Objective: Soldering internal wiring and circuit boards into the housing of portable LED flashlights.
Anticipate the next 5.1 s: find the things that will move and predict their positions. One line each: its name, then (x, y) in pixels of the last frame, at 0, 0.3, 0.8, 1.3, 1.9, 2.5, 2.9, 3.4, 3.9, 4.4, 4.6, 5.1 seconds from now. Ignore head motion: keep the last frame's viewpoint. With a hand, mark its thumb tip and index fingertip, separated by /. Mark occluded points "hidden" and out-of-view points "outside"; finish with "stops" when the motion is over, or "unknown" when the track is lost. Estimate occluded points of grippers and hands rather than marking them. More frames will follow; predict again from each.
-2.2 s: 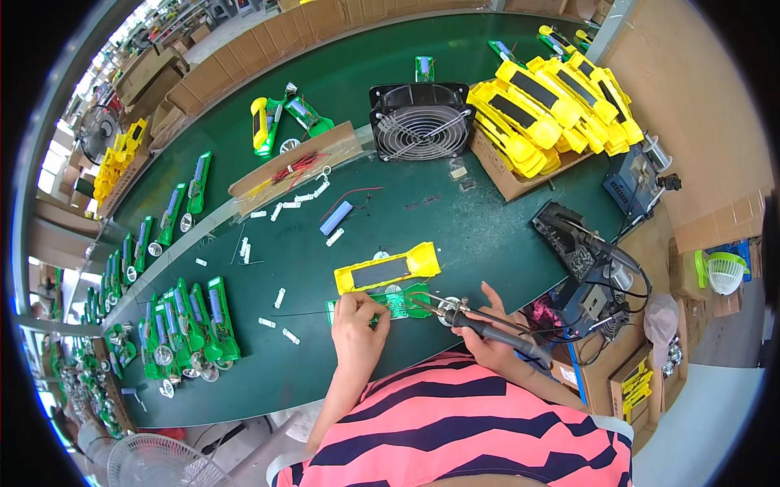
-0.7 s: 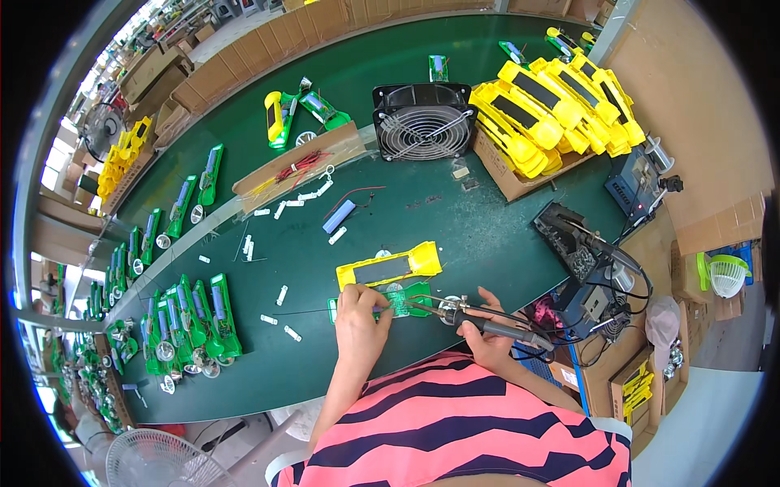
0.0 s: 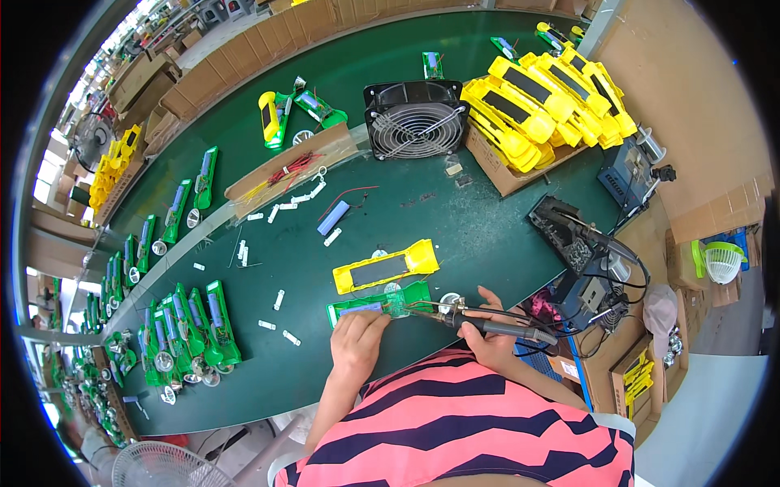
soldering iron: (490, 326) (490, 326) (490, 324) (492, 319) (487, 286) (501, 248) (481, 249) (531, 238) (575, 106) (611, 144) (543, 249) (502, 278)
green flashlight housing with circuit board: (385, 304) (386, 302) (386, 301) (385, 302) (387, 301) (399, 303) (400, 303) (404, 304) (406, 305) (404, 303) (404, 302) (389, 306)
yellow flashlight cover: hidden hidden hidden hidden hidden hidden hidden hidden (555, 86) (548, 119) (481, 229) (459, 241)
left hand: (378, 326)/(384, 315) (385, 327)/(392, 314) (384, 327)/(391, 314) (385, 326)/(392, 314) (386, 322)/(390, 309) (394, 279)/(394, 278) (394, 280)/(396, 278) (394, 279)/(394, 282) (394, 280)/(394, 283) (394, 284)/(393, 285) (395, 284)/(395, 284) (375, 334)/(372, 261)
right hand: (461, 325)/(464, 313) (459, 326)/(462, 315) (454, 325)/(456, 317) (461, 319)/(465, 306) (465, 287)/(463, 273) (473, 261)/(472, 248) (449, 268)/(451, 256) (503, 245)/(504, 229) (567, 105)/(576, 85) (592, 153)/(603, 135) (532, 243)/(532, 228) (481, 279)/(497, 252)

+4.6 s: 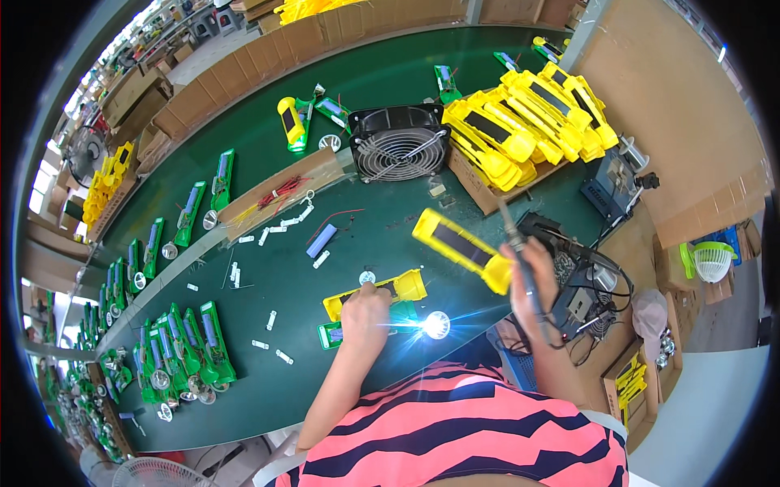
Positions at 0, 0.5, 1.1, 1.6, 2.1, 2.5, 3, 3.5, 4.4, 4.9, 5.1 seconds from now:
soldering iron: (524, 265) (485, 295) (480, 286) (482, 304) (478, 301) (481, 299) (474, 297) (473, 309) (452, 303) (450, 305) (457, 304)
yellow flashlight cover: (374, 295) (376, 288) (356, 312) (179, 179) (198, 167) stops
green flashlight housing with circuit board: (390, 320) (376, 325) (370, 321) (185, 181) (207, 168) stops
yellow flashlight cover: (463, 248) (442, 260) (436, 259) (436, 273) (433, 269) (427, 275) (426, 268) (420, 277) (391, 319) stops
green flashlight housing with circuit board: (190, 213) (190, 213) (190, 213) (190, 213) (208, 189) (177, 245) (375, 336) (365, 344) (384, 349) stops
left hand: (381, 303)/(380, 303) (363, 352)/(358, 283) (333, 333)/(311, 330) (184, 208)/(170, 210) (212, 207)/(198, 180) (179, 232)/(158, 216) (348, 347)/(329, 341) (411, 343)/(418, 335) (359, 323)/(360, 323) stops
right hand: (513, 260)/(513, 245) (465, 296)/(479, 270) (460, 289)/(471, 266) (466, 304)/(472, 281) (459, 301)/(467, 276) (459, 298)/(467, 273) (459, 296)/(456, 281) (458, 302)/(455, 287) (428, 310)/(428, 303) (424, 313)/(424, 305) (433, 312)/(433, 303)

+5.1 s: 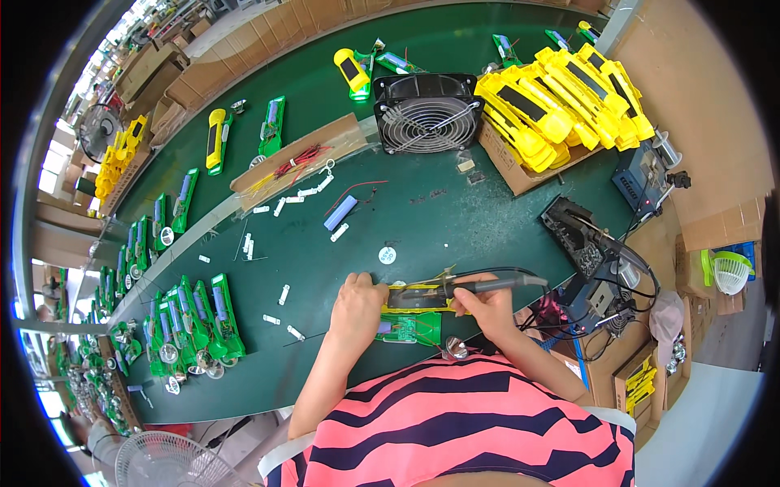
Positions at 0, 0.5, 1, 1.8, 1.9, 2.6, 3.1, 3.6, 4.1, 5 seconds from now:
soldering iron: (480, 286) (497, 302) (494, 302) (476, 302) (479, 298) (498, 286) (498, 288) (470, 317) (449, 316) (504, 315)
yellow flashlight cover: (414, 297) (421, 298) (421, 297) (401, 293) (399, 293) (401, 292) (401, 292) (401, 292) (404, 284) (416, 258)
green flashlight housing with circuit board: (400, 329) (400, 329) (400, 329) (400, 329) (400, 329) (400, 329) (400, 329) (400, 329) (405, 318) (403, 293)
left hand: (374, 301)/(378, 299) (374, 299)/(374, 299) (372, 298)/(371, 296) (411, 305)/(412, 301) (405, 303)/(408, 298) (402, 300)/(405, 299) unknown
right hand: (455, 293)/(455, 283) (469, 317)/(469, 290) (469, 315)/(465, 289) (449, 313)/(445, 283) (453, 310)/(450, 285) (471, 295)/(471, 284) (472, 297)/(472, 286) (447, 337)/(445, 302) (431, 336)/(436, 287) (479, 321)/(477, 304)

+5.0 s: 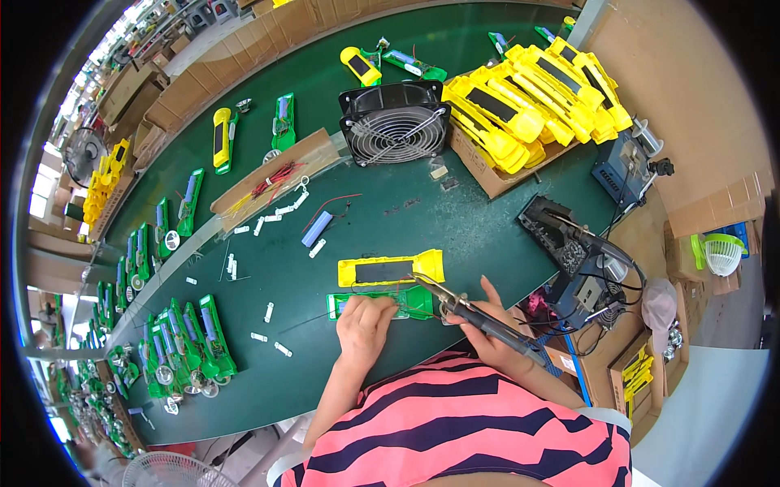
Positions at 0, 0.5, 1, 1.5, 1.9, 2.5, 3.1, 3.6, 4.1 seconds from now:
right hand: (458, 328)/(454, 313) (463, 321)/(470, 308) (455, 319)/(460, 307) (454, 326)/(459, 311) (463, 329)/(466, 317) unknown

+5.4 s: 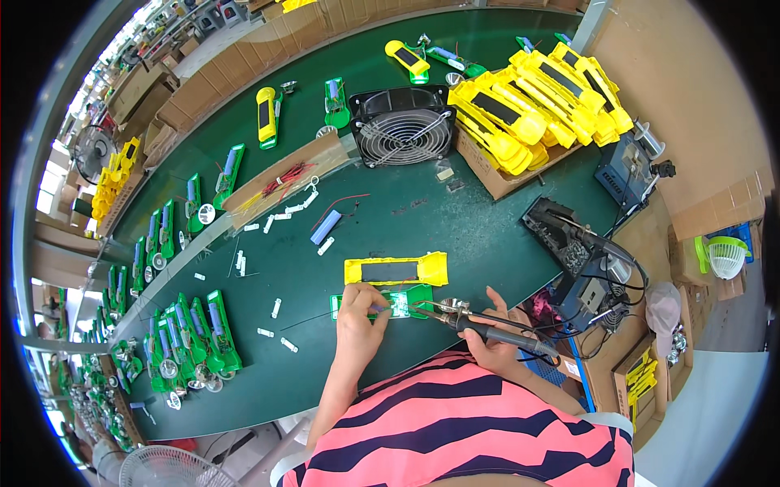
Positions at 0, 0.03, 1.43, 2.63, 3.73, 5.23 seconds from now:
soldering iron: (490, 331) (490, 331) (492, 320) (507, 316) (597, 155) (532, 237)
yellow flashlight cover: (395, 270) (395, 270) (395, 270) (395, 270) (383, 274) (239, 124)
green flashlight housing with circuit board: (390, 302) (390, 302) (390, 301) (393, 303) (400, 293) (252, 126)
green flashlight housing with circuit board: (194, 205) (194, 205) (194, 205) (194, 205) (194, 205) (243, 264)
left hand: (385, 313)/(381, 304) (385, 313)/(381, 305) (387, 328)/(396, 312) (389, 328)/(398, 312) (367, 309)/(342, 291) (211, 277)/(199, 268)
right hand: (464, 329)/(467, 318) (464, 330)/(466, 318) (460, 325)/(463, 314) (479, 318)/(482, 306) (579, 144)/(585, 135) (509, 227)/(503, 211)

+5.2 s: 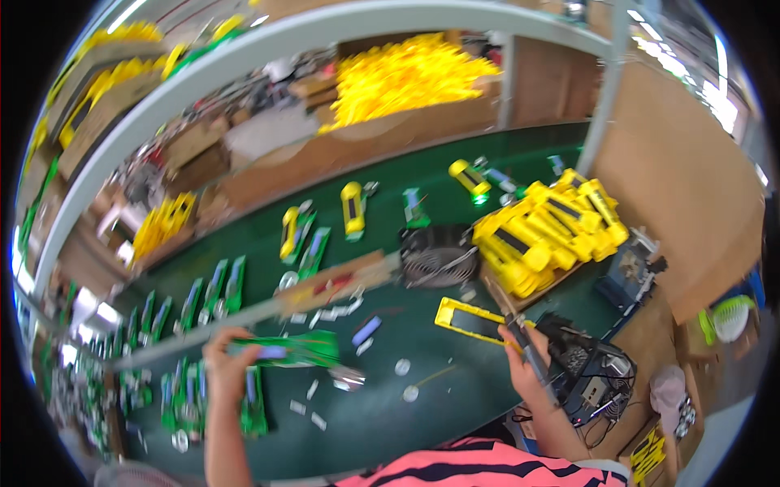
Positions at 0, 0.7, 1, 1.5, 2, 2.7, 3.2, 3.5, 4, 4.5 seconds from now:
soldering iron: (526, 347) (482, 397) (479, 396) (479, 403) (473, 385) (476, 386) (490, 395) (484, 399) (487, 399) (471, 399)
yellow flashlight cover: (479, 324) (440, 373) (435, 375) (422, 398) (420, 398) (421, 399) (425, 399) (425, 400) (426, 398) (404, 398)
green flashlight housing with circuit board: (290, 351) (397, 418) (410, 416) stops
left hand: (255, 353)/(247, 343) (419, 423)/(425, 414) (415, 417)/(414, 413) (385, 402)/(386, 401) (390, 405)/(392, 404) (388, 405)/(391, 406) (386, 405)/(388, 405) (386, 404)/(387, 406) (418, 428)/(424, 420) (409, 403)/(411, 401)
right hand: (508, 340)/(503, 328) (472, 391)/(460, 377) (468, 390)/(459, 377) (454, 404)/(457, 395) (449, 394)/(450, 388) (451, 395)/(452, 388) (470, 405)/(470, 388) (463, 412)/(461, 390) (463, 412)/(460, 389) (449, 409)/(447, 391)

